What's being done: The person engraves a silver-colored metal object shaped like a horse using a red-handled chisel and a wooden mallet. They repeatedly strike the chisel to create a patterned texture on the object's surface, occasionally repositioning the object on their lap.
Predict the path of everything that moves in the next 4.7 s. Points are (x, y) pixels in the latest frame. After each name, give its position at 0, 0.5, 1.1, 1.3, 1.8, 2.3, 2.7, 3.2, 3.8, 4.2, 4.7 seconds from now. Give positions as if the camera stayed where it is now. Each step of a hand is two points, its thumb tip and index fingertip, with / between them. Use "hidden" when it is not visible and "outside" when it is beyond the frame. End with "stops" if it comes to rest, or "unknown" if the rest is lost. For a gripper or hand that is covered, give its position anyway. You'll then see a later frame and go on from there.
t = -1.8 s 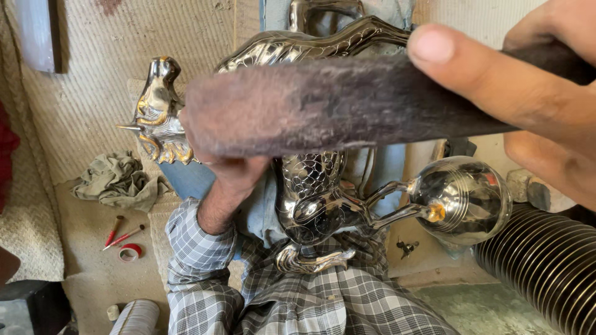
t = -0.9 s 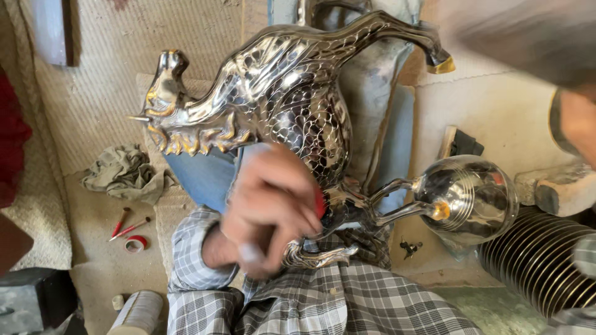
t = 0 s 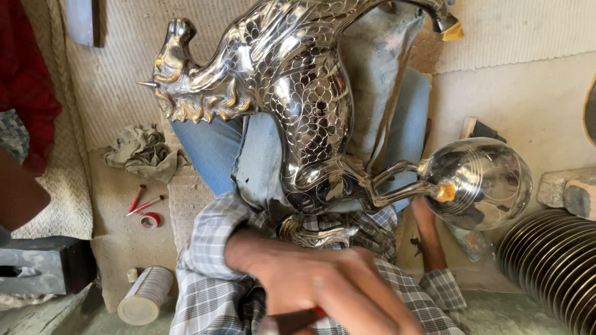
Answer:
silver metal horse statue: (307, 100) (307, 100) (319, 118) (328, 130) (330, 159) (326, 159) (346, 155) stops
dark wooden mallet: hidden hidden hidden hidden hidden hidden hidden (413, 157) (529, 176) (534, 187) (534, 197)
red-handled chisel: (303, 318) (123, 34) (158, 119) (197, 200) (330, 253) (347, 254) (281, 185) (327, 80) (338, 71) (329, 74) (325, 78)
left hand: (306, 331)/(359, 315) (145, 18)/(140, 43) (177, 114)/(180, 115) (220, 196)/(224, 195) (340, 262)/(337, 261) (348, 258)/(359, 228) (293, 209)/(299, 183) (332, 104)/(334, 70) (346, 92)/(341, 60) (340, 98)/(332, 61) (338, 100)/(326, 65)
right hand: (409, 188)/(411, 187) (393, 231)/(397, 196) (449, 163)/(430, 156) (469, 94)/(448, 100) (300, 15)/(304, 29) (259, 52)/(256, 31) (432, 123)/(446, 109) (394, 185)/(407, 162) (456, 214)/(489, 180) (451, 217)/(489, 188) (450, 211)/(476, 207)

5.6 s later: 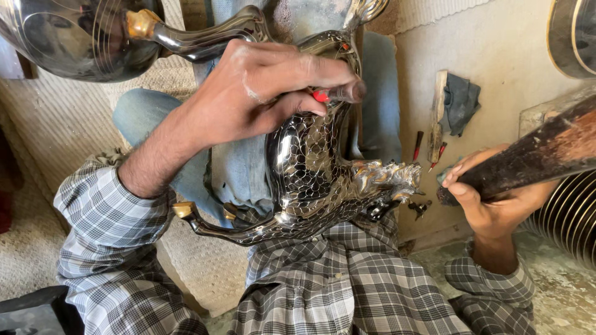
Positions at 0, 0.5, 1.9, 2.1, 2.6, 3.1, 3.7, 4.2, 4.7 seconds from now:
dark wooden mallet: (533, 154) (530, 153) (540, 180) (545, 194) (565, 156) (558, 168) (424, 110) (458, 67) (416, 92)
red-handled chisel: (328, 95) (345, 74) (336, 111) (336, 114) (326, 100) (334, 120) (301, 105) (276, 99) (305, 113)
left hand: (315, 102)/(339, 79) (340, 87)/(359, 52) (309, 111)/(360, 96) (292, 106)/(368, 100) (303, 98)/(332, 76) (283, 115)/(327, 120) (308, 111)/(307, 85) (298, 118)/(267, 88) (295, 122)/(285, 92)
right hand: (456, 176)/(539, 137) (452, 175)/(522, 140) (466, 170)/(557, 153) (471, 164)/(521, 151) (518, 141)/(530, 140) (500, 141)/(526, 134) (493, 133)/(469, 108) (513, 111)/(497, 60) (504, 115)/(473, 75)

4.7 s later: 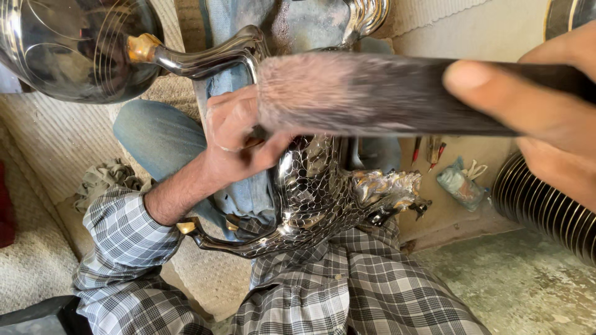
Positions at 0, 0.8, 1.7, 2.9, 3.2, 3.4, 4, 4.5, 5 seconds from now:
dark wooden mallet: (414, 95) (549, 157) (435, 143) (366, 147) (379, 152) (395, 121) (415, 101) (424, 137) (435, 113)
red-handled chisel: (306, 119) (347, 137) (347, 129) hidden hidden hidden hidden (333, 130) (354, 106)
left hand: (296, 127)/(285, 98) (295, 132)/(345, 117) (301, 123)/(357, 112) (297, 132)/(284, 99) (297, 127)/(285, 102) (295, 123)/(286, 102) (309, 116)/(315, 100) (303, 116)/(347, 108) (319, 113)/(374, 95)
right hand: (502, 117)/(471, 79) (479, 142)/(481, 120) (475, 142)/(496, 141) (479, 150)/(471, 104) (480, 131)/(441, 107) (500, 118)/(444, 100) (492, 131)/(492, 83) (467, 137)/(482, 123) (438, 136)/(481, 112)

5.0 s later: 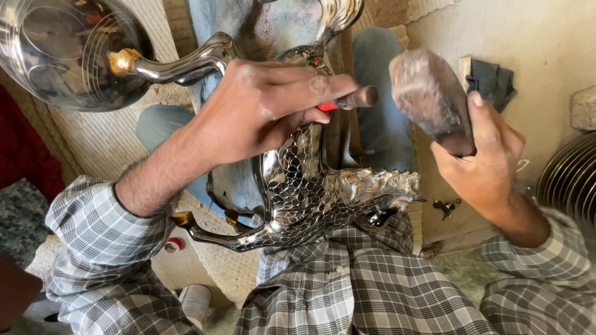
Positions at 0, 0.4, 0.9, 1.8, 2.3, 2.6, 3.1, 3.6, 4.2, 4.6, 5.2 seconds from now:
dark wooden mallet: (436, 104) (535, 149) (422, 100) (411, 61) (411, 74) (401, 107) (549, 87) (414, 106) (518, 139) (513, 159) (517, 129)
red-handled chisel: (335, 104) (343, 116) (335, 102) (277, 91) (297, 100) (308, 106) (327, 115) (336, 108) (347, 120) (346, 123) (339, 99)
left hand: (304, 113)/(351, 92) (288, 116)/(367, 95) (284, 114)/(342, 86) (295, 95)/(269, 80) (286, 107)/(278, 95) (294, 112)/(292, 95) (291, 108)/(320, 90) (288, 117)/(346, 90) (315, 116)/(377, 111) (304, 115)/(366, 114) (291, 104)/(349, 79)
right hand: (444, 128)/(482, 101) (459, 135)/(554, 133) (452, 119)/(507, 91) (480, 96)/(467, 46) (491, 98)/(467, 72) (488, 111)/(467, 76) (467, 112)/(478, 79) (443, 124)/(497, 95) (438, 134)/(514, 123) (429, 128)/(457, 122) (451, 128)/(561, 118)

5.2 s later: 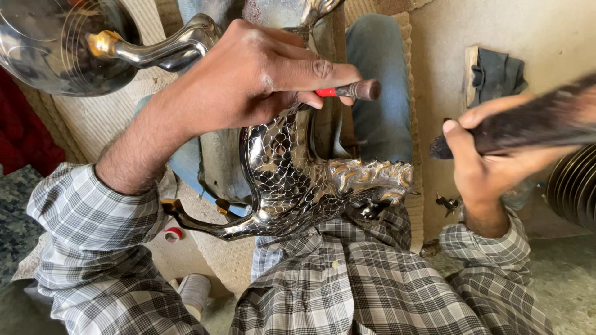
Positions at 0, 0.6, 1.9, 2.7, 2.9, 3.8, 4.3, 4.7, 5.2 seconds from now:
dark wooden mallet: (526, 123) (419, 75) (386, 64) (407, 106) (426, 95) (437, 110) (535, 166) (456, 114) (546, 157)
red-handled chisel: (337, 91) (324, 82) hidden hidden hidden (340, 97) (353, 112) (353, 81) (354, 97)
left hand: (288, 97)/(347, 70) (293, 81)/(337, 55) (279, 103)/(269, 80) (297, 118)/(282, 96) (288, 101)/(306, 86) (290, 96)/(357, 78) (324, 109)/(379, 102) (330, 90)/(370, 67) (306, 89)/(373, 80)
right hand: (456, 123)/(574, 111) (457, 97)/(512, 51) (503, 87)/(468, 58) (496, 107)/(450, 88) (503, 110)/(465, 88) (455, 122)/(491, 110) (453, 129)/(501, 128) (441, 127)/(494, 114) (487, 131)/outside

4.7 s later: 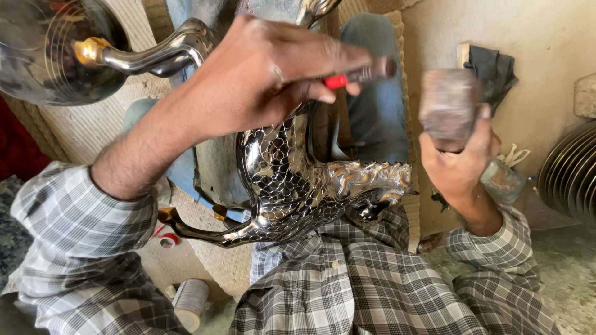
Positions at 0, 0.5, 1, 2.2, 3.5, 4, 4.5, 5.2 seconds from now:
dark wooden mallet: (449, 110) (538, 151) (536, 81) (414, 56) (338, 8) (246, 11) (236, 42) (179, 62)
red-handled chisel: (346, 79) (348, 95) (340, 94) (278, 83) (225, 97) (237, 105) (246, 109) (273, 126)
left hand: (324, 88)/(363, 65) (299, 89)/(367, 79) (286, 95)/(347, 72) (314, 90)/(289, 62) (244, 102)/(192, 88) (253, 115)/(209, 96) (261, 114)/(219, 103) (265, 128)/(207, 129)
right hand: (434, 123)/(486, 109) (480, 126)/(588, 128) (494, 108)/(520, 91) (512, 84)/(495, 35) (442, 9)/outside outside outside outside/(171, 4)

